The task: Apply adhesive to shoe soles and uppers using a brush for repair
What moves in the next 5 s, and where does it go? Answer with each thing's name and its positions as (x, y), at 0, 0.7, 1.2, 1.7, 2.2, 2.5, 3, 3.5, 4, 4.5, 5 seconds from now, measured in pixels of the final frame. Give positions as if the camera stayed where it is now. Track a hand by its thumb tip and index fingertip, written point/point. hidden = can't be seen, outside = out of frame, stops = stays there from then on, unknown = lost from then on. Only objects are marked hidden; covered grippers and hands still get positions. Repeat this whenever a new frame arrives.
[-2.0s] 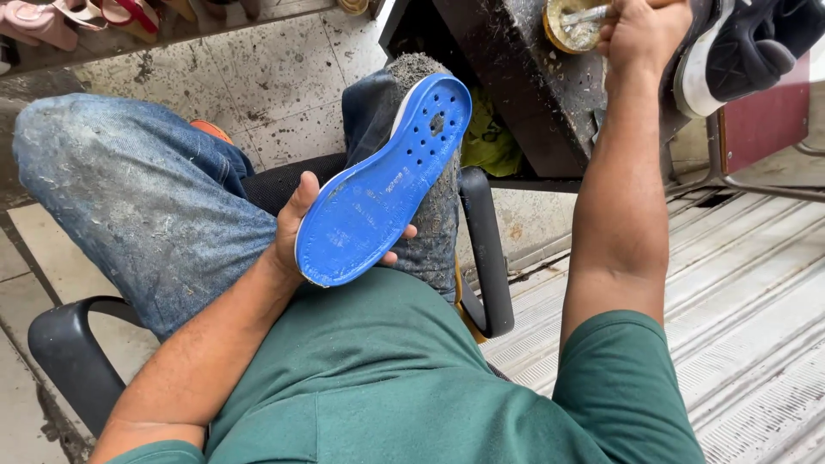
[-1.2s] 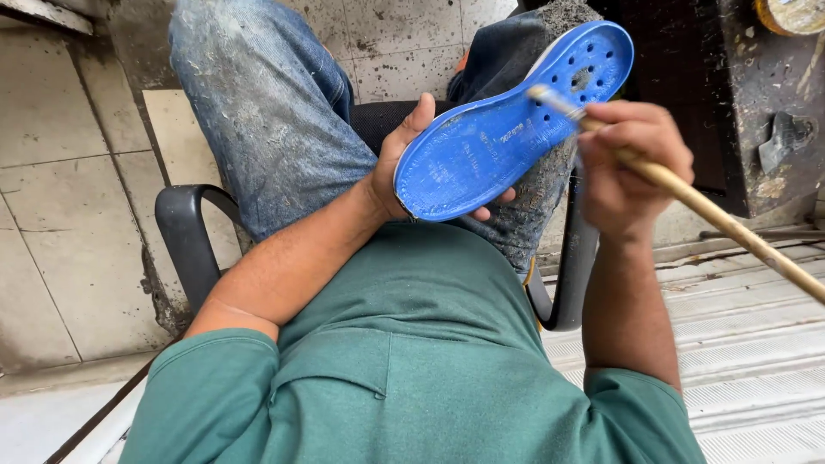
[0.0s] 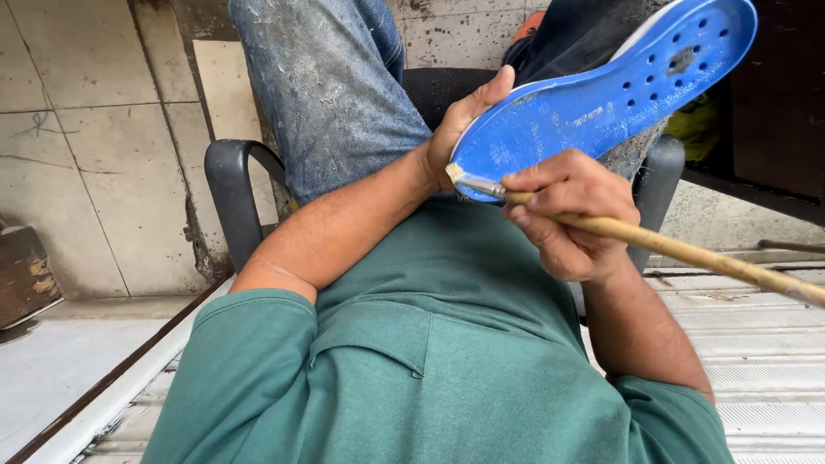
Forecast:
blue shoe sole: (599, 110) (604, 124) (596, 113) (592, 117) (604, 121) (565, 113) (559, 87) (541, 85) (573, 134) stops
long wooden glue brush: (644, 238) (654, 181) outside (678, 265) (794, 153) outside outside outside outside outside (805, 227)
left hand: (507, 73)/(552, 144) (517, 86)/(563, 139) (507, 75)/(581, 130) (501, 96)/(564, 132) (518, 91)/(577, 97) (402, 86)/(536, 88) (485, 159)/(528, 12) outside (545, 80)/(621, 114) (554, 69)/(617, 134) (549, 69)/(607, 135)
right hand: (528, 203)/(539, 204) (559, 207)/(577, 201) (729, 80)/(743, 97) (533, 202)/(550, 218) (706, 120)/(719, 138) outside outside outside outside (810, 82)/outside (686, 91)/(683, 104)

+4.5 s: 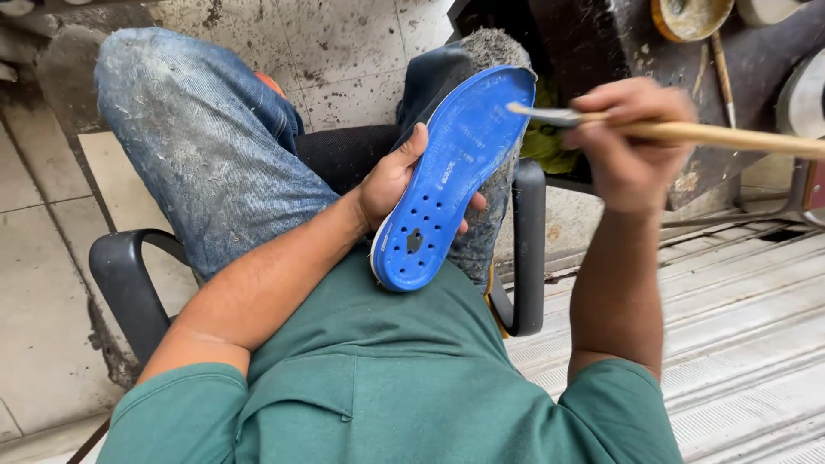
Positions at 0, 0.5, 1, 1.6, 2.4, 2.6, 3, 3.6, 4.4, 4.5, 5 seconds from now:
long wooden glue brush: (677, 131) (620, 221) (674, 185) (707, 173) (619, 155) (676, 168) (657, 132) (614, 136) (637, 142) (665, 126) (690, 109)
left hand: (417, 126)/(483, 169) (414, 126)/(477, 170) (416, 129)/(477, 175) (417, 132)/(474, 175) (410, 133)/(472, 174) (410, 129)/(473, 175) (412, 130)/(474, 177) (417, 135)/(473, 178) (419, 132)/(478, 177) (421, 132)/(480, 171) (429, 183)/(466, 188)
right hand: (590, 115)/(623, 112) (511, 132)/(513, 141) (563, 84)/(572, 98) (587, 87)/(598, 101) (488, 129)/(502, 134) (572, 68)/(579, 84) (541, 97)/(558, 104) (497, 145)/(517, 147) (534, 134)/(550, 142) (573, 98)/(583, 111) (637, 58)/(650, 67)

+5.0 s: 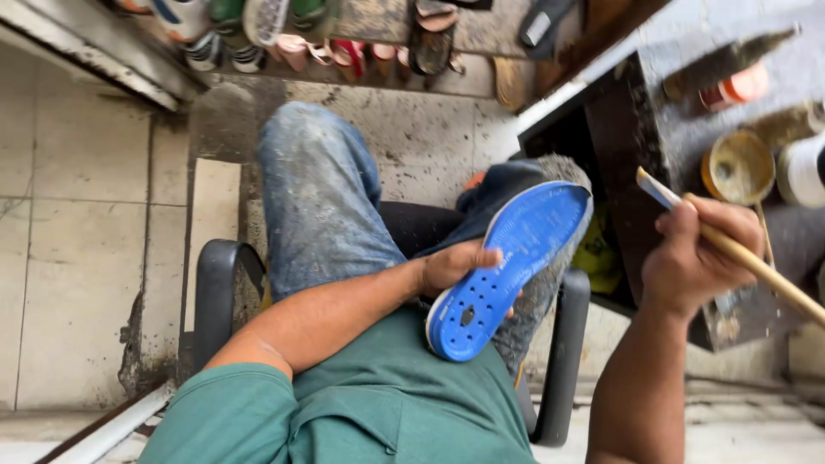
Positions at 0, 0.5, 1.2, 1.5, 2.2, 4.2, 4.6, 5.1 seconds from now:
blue shoe sole: (508, 268) (400, 141) outside outside outside hidden hidden hidden
long wooden glue brush: (735, 249) (661, 230) (589, 220) (580, 218) (582, 212) (501, 257) (465, 312) (471, 316)
blue shoe upper: hidden hidden hidden hidden hidden hidden (253, 123) (289, 99)
left hand: (495, 260)/(522, 274) (374, 225)/(412, 158) outside outside outside unknown
right hand: (690, 201)/(701, 210) (621, 216)/(625, 217) (571, 210)/(575, 204) (573, 205)/(580, 203) (570, 202)/(576, 200) (543, 326)/(543, 313) (533, 365)/(528, 336) (711, 114)/(775, 105)

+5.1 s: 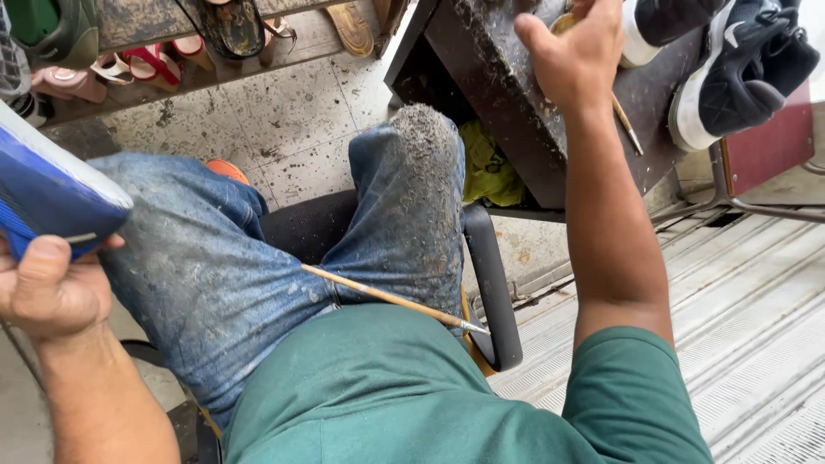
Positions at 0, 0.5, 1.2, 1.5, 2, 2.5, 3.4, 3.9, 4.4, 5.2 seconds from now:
blue shoe upper: (52, 187) (36, 182) (80, 207) (74, 207) (65, 202) (63, 202) (58, 189) (48, 172) (41, 174) (98, 180)
crusty glue bottle: hidden outside (632, 84) (621, 78) (615, 72) (616, 70) (631, 60) hidden hidden hidden
yellow glue bowl: (563, 23) (563, 23) (563, 23) (563, 23) (563, 23) (563, 23) (563, 23) (563, 23) (563, 23) (574, 87)
left hand: (58, 244)/(48, 197) (59, 245)/(63, 220) (66, 247)/(35, 190) (60, 249)/(24, 191) (53, 246)/(20, 187) (53, 249)/(16, 188) (56, 240)/(58, 196) (60, 233)/(65, 218) (59, 242)/(51, 217) (147, 270)/(127, 271)
right hand: (522, 23)/outside outside (630, 111)/(646, 74) (630, 98)/(633, 71) (626, 100)/(628, 69) (627, 98)/(634, 67) (617, 90)/(649, 59) unknown

